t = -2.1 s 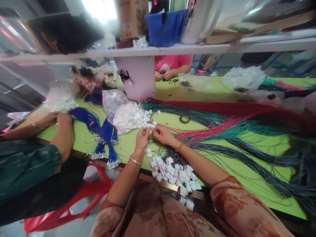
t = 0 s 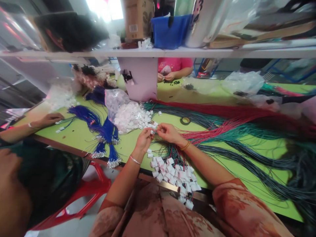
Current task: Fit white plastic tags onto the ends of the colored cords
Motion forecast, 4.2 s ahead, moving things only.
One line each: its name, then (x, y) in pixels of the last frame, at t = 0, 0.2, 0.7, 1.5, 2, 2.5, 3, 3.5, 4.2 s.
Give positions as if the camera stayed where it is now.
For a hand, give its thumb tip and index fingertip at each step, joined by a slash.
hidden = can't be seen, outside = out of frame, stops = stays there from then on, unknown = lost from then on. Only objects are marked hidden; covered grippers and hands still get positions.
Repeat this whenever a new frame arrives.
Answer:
white plastic tag: hidden hidden hidden hidden (142, 124) (149, 129) (152, 130) (149, 132) (149, 134)
left hand: (152, 129)/(151, 130) (153, 129)/(152, 130) (154, 130)/(154, 130) (151, 132)/(155, 130) (144, 127)/(144, 125) (149, 127)/(149, 126) (151, 128)/(149, 128) (149, 129)/(148, 131) (150, 131)/(149, 132)
right hand: (158, 133)/(158, 133) (158, 134)/(158, 133) (158, 135)/(158, 136) (153, 139)/(152, 139) (154, 132)/(154, 133) (155, 130)/(157, 133) (154, 131)/(156, 134) (157, 127)/(159, 131) (155, 128)/(155, 130)

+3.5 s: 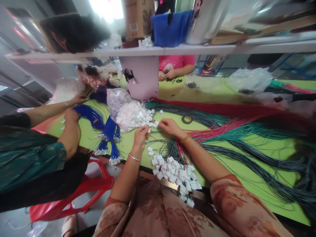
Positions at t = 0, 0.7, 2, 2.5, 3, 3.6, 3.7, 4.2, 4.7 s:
thin red cord: hidden hidden hidden hidden (181, 131) (169, 127) (168, 128) (155, 129) (155, 130)
right hand: (158, 126)/(159, 129) (156, 127)/(156, 129) (157, 133)/(158, 135) (155, 133)/(157, 134) (161, 121)/(162, 123) (152, 117)/(152, 119) (152, 120)/(152, 121) (157, 129)/(159, 131) (156, 129)/(157, 132)

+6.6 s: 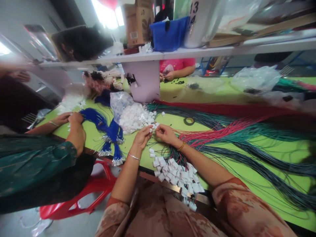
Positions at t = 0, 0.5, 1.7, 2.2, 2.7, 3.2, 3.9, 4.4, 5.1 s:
thin red cord: hidden hidden hidden hidden hidden hidden (166, 115) (156, 129) (157, 132)
right hand: (157, 133)/(157, 134) (157, 135)/(157, 135) (162, 128)/(163, 129) (157, 130)/(157, 132) (158, 133)/(160, 135) (158, 130)/(159, 132) (166, 120)/(166, 121) (157, 129)/(157, 128) (160, 133)/(162, 135)

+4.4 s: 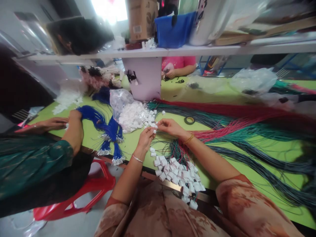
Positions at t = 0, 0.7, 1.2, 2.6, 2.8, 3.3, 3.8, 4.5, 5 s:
white plastic tag: hidden hidden hidden hidden (146, 124) (151, 128) (153, 129) (151, 133) (150, 131)
left hand: (154, 130)/(154, 130) (155, 129)/(154, 129) (156, 130)/(156, 129) (147, 133)/(147, 130) (148, 125)/(147, 124) (151, 126)/(151, 125) (153, 127)/(151, 128) (152, 131)/(151, 132) (151, 128)/(151, 128)
right hand: (158, 128)/(158, 127) (161, 132)/(163, 134) (160, 132)/(161, 134) (157, 130)/(158, 132) (155, 129)/(155, 130) (157, 129)/(158, 132) (156, 131)/(158, 134) (162, 131)/(162, 132) (162, 126)/(162, 128)

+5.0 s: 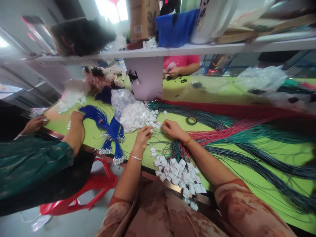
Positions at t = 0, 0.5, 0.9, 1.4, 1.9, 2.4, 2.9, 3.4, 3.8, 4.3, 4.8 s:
left hand: (152, 128)/(151, 128) (152, 127)/(152, 127) (152, 127)/(152, 127) (155, 128)/(154, 128) (153, 128)/(152, 129) (152, 128)/(152, 129) (153, 128)/(153, 126) (153, 127)/(154, 127) (154, 128)/(155, 126) (156, 128)/(156, 128) (195, 177)/(200, 170)
right hand: (163, 126)/(163, 128) (158, 128)/(158, 129) (159, 130)/(159, 131) (156, 130)/(159, 133) (165, 126)/(166, 128) (158, 123)/(159, 125) (160, 127)/(160, 129) (159, 129)/(161, 132) (158, 130)/(159, 132) (158, 131)/(160, 133) (159, 142)/(160, 143)

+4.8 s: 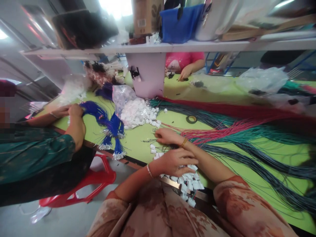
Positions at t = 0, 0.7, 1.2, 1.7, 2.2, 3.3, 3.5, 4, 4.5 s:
white plastic tag: hidden hidden (152, 120) (154, 125) (156, 127) (153, 128) stops
left hand: (194, 172)/(199, 166) (156, 126)/(160, 124) (154, 123)/(154, 119) (155, 124)/(156, 123) (157, 125)/(155, 125) (154, 125)/(154, 125) stops
right hand: (159, 139)/(160, 140) (160, 130)/(162, 131) (162, 121)/(163, 122) (161, 126)/(163, 129) (159, 128)/(161, 131) (163, 125)/(163, 126) (158, 126)/(159, 127) (159, 125)/(159, 126) (159, 126)/(161, 129)

